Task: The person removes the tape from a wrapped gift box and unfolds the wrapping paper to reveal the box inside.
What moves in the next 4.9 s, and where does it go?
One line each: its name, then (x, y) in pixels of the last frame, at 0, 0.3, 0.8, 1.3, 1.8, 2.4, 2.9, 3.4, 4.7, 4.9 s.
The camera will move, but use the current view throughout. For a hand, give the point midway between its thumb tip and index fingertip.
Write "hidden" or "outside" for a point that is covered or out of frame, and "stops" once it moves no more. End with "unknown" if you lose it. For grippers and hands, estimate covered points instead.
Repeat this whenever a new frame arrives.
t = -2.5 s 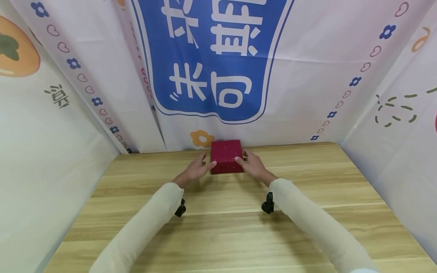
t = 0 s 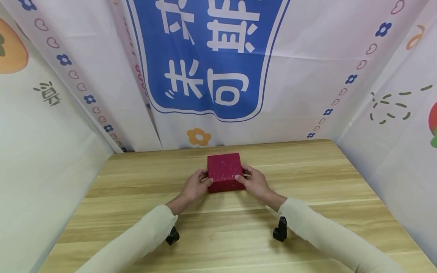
left hand: (205, 174) (205, 177) (204, 168) (205, 165) (203, 161) (204, 161) (202, 154) (201, 156) (206, 166) (207, 168)
right hand: (232, 171) (232, 173) (233, 167) (232, 164) (232, 161) (235, 156) (235, 154) (236, 154) (232, 159) (232, 163)

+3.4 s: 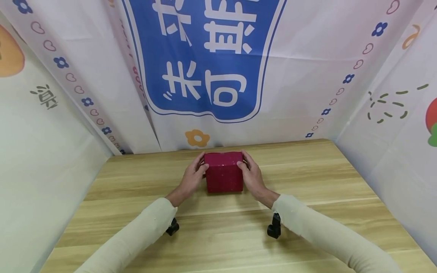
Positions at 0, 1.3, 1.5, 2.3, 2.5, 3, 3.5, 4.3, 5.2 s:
red wrapped gift box: (224, 172) (225, 174) (225, 175) (227, 184) (227, 184) (227, 188) stops
left hand: (200, 157) (205, 167) (205, 170) (208, 175) (206, 172) (207, 177) (209, 180) (210, 187) (212, 186)
right hand: (234, 155) (231, 160) (231, 164) (236, 168) (237, 170) (236, 172) (235, 173) (233, 177) (234, 182)

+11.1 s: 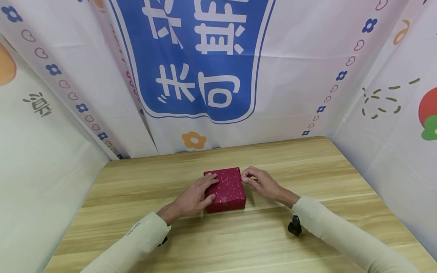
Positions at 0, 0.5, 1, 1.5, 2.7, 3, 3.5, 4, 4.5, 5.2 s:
right hand: (237, 181) (239, 180) (240, 178) (241, 174) (229, 179) (228, 180) (230, 177) stops

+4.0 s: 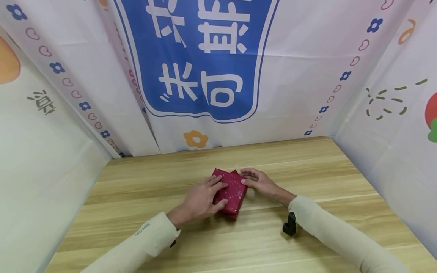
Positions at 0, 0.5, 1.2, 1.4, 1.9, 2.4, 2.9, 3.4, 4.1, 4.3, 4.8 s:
right hand: (235, 175) (234, 177) (233, 176) (233, 175) (232, 176) (234, 184) stops

